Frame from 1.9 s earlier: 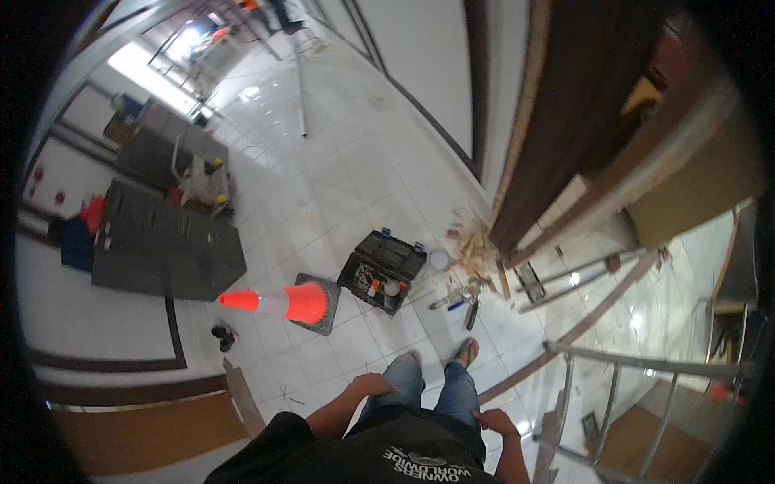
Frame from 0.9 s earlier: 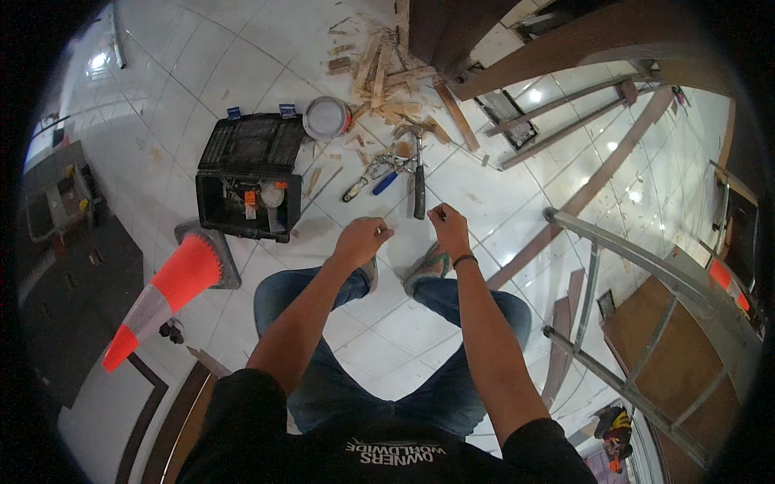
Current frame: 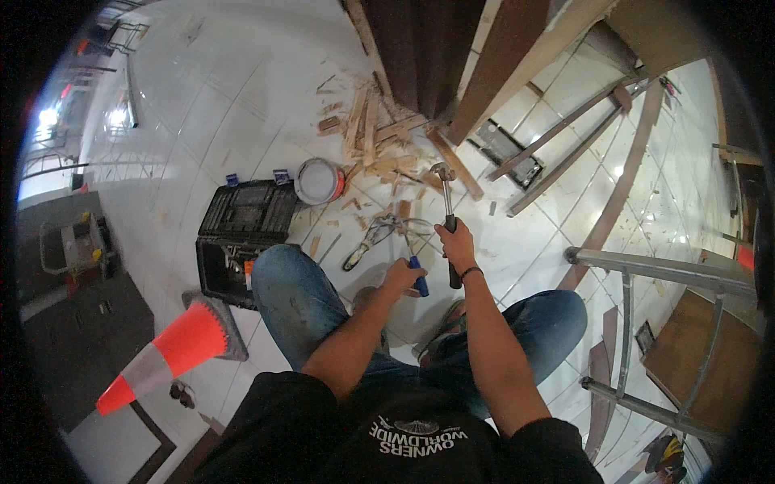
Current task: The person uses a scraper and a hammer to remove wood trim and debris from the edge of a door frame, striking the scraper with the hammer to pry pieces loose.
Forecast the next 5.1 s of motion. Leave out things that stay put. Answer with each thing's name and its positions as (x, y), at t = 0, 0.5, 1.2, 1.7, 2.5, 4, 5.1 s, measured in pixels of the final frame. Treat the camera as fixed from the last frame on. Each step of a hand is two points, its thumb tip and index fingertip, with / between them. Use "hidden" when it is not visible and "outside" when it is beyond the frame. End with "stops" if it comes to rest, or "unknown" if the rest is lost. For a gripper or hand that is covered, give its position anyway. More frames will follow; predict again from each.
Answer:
claw hammer with black grip: (449, 223) (512, 242) (484, 232) (494, 227) (489, 238) hidden hidden
blue-handled screwdriver: (414, 263) (440, 250) (408, 256) (401, 263) (417, 295) (417, 295) hidden
left hand: (427, 270)/(416, 267) (456, 268)/(446, 268) (425, 248)/(415, 252) (411, 233)/(396, 231) (398, 254)/(385, 257) unknown
right hand: (437, 227)/(446, 232) (508, 228)/(505, 236) (479, 220)/(478, 231) (488, 214)/(487, 224) (487, 222)/(487, 236) unknown

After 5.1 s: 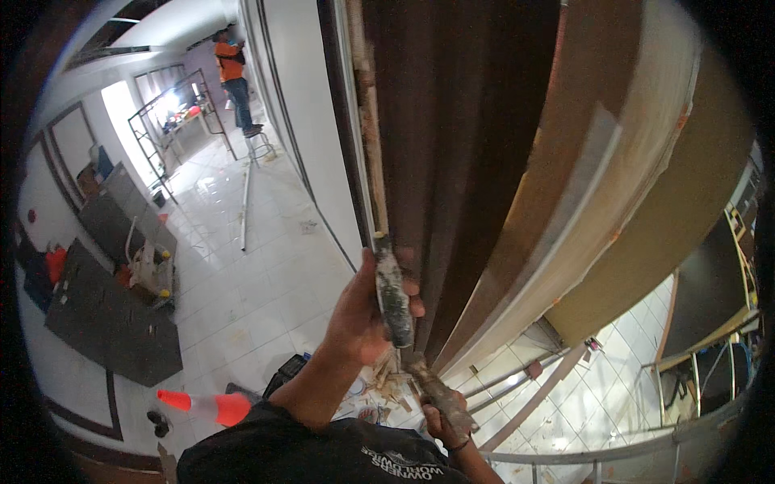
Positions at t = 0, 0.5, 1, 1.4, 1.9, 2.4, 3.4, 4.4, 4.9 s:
claw hammer with black grip: (438, 399) (449, 395) (475, 371) (458, 373) (464, 374) (447, 373) (476, 380) (473, 355) (473, 362)
scraper with black and yellow handle: (386, 266) (387, 247) (411, 240) (396, 245) (397, 232) (396, 232) (410, 231) (389, 236) (375, 245)
left hand: (358, 257)/(404, 250) (364, 256)/(407, 240) (381, 251)/(421, 237) (375, 257)/(410, 252) (378, 243)/(412, 237) (378, 238)/(414, 235) (396, 235)/(428, 234) (387, 237)/(410, 235) (364, 246)/(388, 249)
right hand: (422, 402)/(422, 399) (429, 407)/(426, 389) (446, 386)/(450, 378) (436, 383)/(437, 382) (433, 373)/(433, 367) (422, 368)/(425, 365) (440, 372)/(446, 372) (442, 361)/(449, 354) (439, 370)/(448, 355)

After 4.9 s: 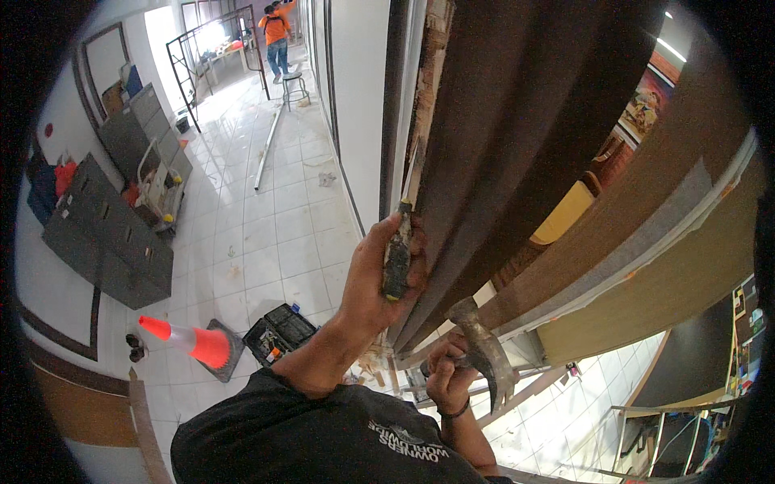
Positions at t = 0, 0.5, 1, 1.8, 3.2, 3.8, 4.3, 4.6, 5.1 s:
claw hammer with black grip: (466, 361) (460, 363) (463, 368) (466, 366) (456, 366) (463, 364) (470, 366) (477, 370) (480, 376)
scraper with black and yellow handle: (403, 220) (422, 222) (430, 222) (420, 223) (407, 224) (327, 207) (341, 134) (243, 178) (323, 293)
long thin wood splinter: hidden hidden hidden hidden (401, 147) (380, 140) (393, 122) (289, 126) hidden
left hand: (390, 218)/(414, 227) (415, 215)/(439, 229) (422, 211)/(450, 238) (408, 204)/(432, 224) (405, 217)/(418, 233) (354, 193)/(349, 200) (388, 119)/(384, 121) (260, 142)/(268, 144) (340, 289)/(340, 297)
right hand: (432, 360)/(444, 347) (428, 362)/(426, 354) (437, 366)/(439, 357) (439, 367)/(438, 358) (428, 368)/(432, 349) (431, 366)/(433, 352) (440, 367)/(444, 357) (450, 369)/(448, 359) (459, 375)/(455, 369)

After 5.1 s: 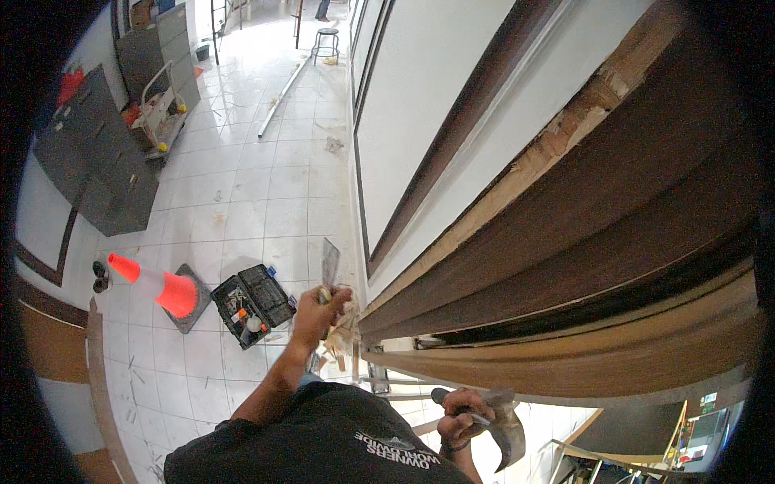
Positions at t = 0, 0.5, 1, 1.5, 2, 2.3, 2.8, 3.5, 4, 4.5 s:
claw hammer with black grip: (480, 419) (477, 416) (470, 413) (460, 409) (468, 409) (462, 408) (465, 403) stops
scraper with black and yellow handle: (326, 290) (470, 205) (451, 176) (444, 278) (441, 284) (467, 292) (516, 294) (548, 286) (544, 280) (541, 290)
left hand: (347, 292)/(344, 298) (492, 208)/(485, 183) (481, 187)/(470, 181) (448, 287)/(455, 265) (430, 297)/(443, 272) (462, 320)/(473, 282) (514, 297)/(520, 301) (544, 270)/(552, 289) (537, 261)/(547, 283) (538, 278)/(545, 295)
right hand: (463, 416)/(454, 404) (455, 408)/(450, 402) (464, 396)/(450, 395) (437, 400)/(435, 391) (441, 402)/(437, 393) (441, 399)/(436, 391) (446, 406)/(439, 390) (451, 409)/(445, 389) (457, 409)/(447, 389) (450, 406)/(443, 389)

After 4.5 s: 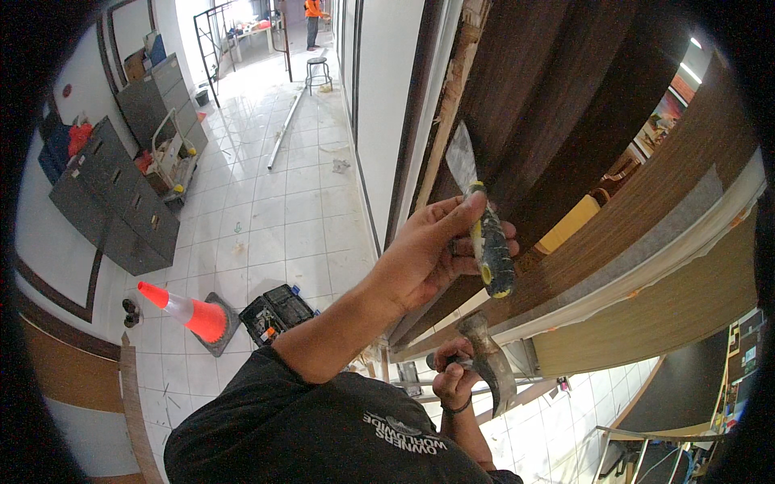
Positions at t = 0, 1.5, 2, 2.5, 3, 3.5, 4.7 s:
claw hammer with black grip: (471, 363) (481, 382) (481, 368) (486, 378) (482, 376) (483, 366) (479, 355)
scraper with black and yellow handle: (481, 206) (477, 211) (472, 210) (477, 210) (472, 209) (476, 207) (454, 206)
left hand: (468, 191)/(492, 213) (457, 196)/(484, 213) (456, 198)/(476, 213) (456, 197)/(479, 203) (454, 195)/(477, 207) (458, 195)/(481, 204) (442, 187)/(466, 198)
right hand: (447, 364)/(445, 354) (457, 361)/(464, 344) (455, 364)/(459, 354) (453, 368)/(466, 353) (451, 372)/(464, 357) (432, 356)/(449, 345) (456, 352)/(461, 341)

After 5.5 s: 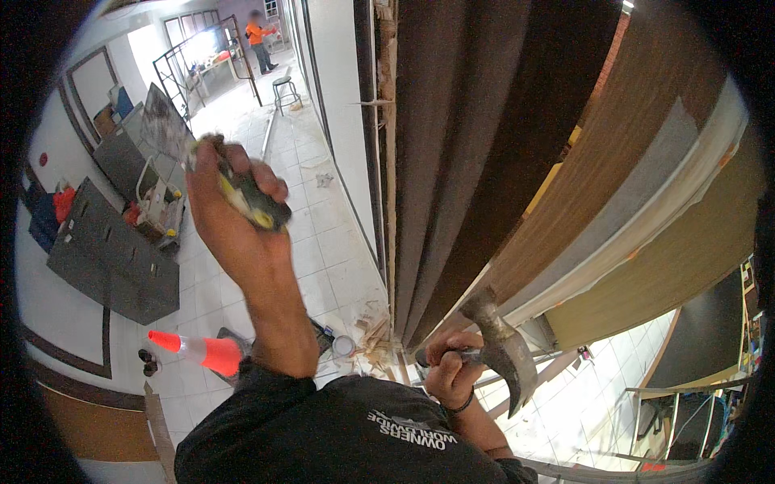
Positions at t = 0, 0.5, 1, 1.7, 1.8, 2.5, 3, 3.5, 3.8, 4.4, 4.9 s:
claw hammer with black grip: (473, 356) (481, 355) (484, 347) (466, 352) (465, 352) (470, 367) (470, 372) (469, 370) (473, 376) (465, 392) (469, 380)
scraper with black and yellow handle: (208, 161) (333, 120) (194, 106) (365, 273) (375, 259) (421, 233) (426, 225) (420, 224) stops
small pale wood splinter: (377, 103) (376, 103) (250, 82) hidden hidden hidden hidden hidden hidden hidden hidden
left hand: (206, 154)/(220, 147) (379, 110)/(366, 95) (245, 84)/(246, 87) (356, 287)/(366, 270) (366, 280)/(389, 264) (413, 242)/(437, 256) (421, 233)/(443, 241) (414, 226)/(437, 237) (412, 223)/(436, 234) (415, 214)/(441, 228) (408, 211)/(435, 224)
right hand: (445, 357)/(446, 339) (458, 363)/(457, 342) (463, 355)/(461, 333) (443, 359)/(446, 332) (442, 357)/(446, 330) (446, 369)/(466, 350) (450, 371)/(472, 356) (454, 370)/(469, 355) (455, 376)/(470, 356) (444, 387)/(460, 368) (429, 362)/(444, 362)

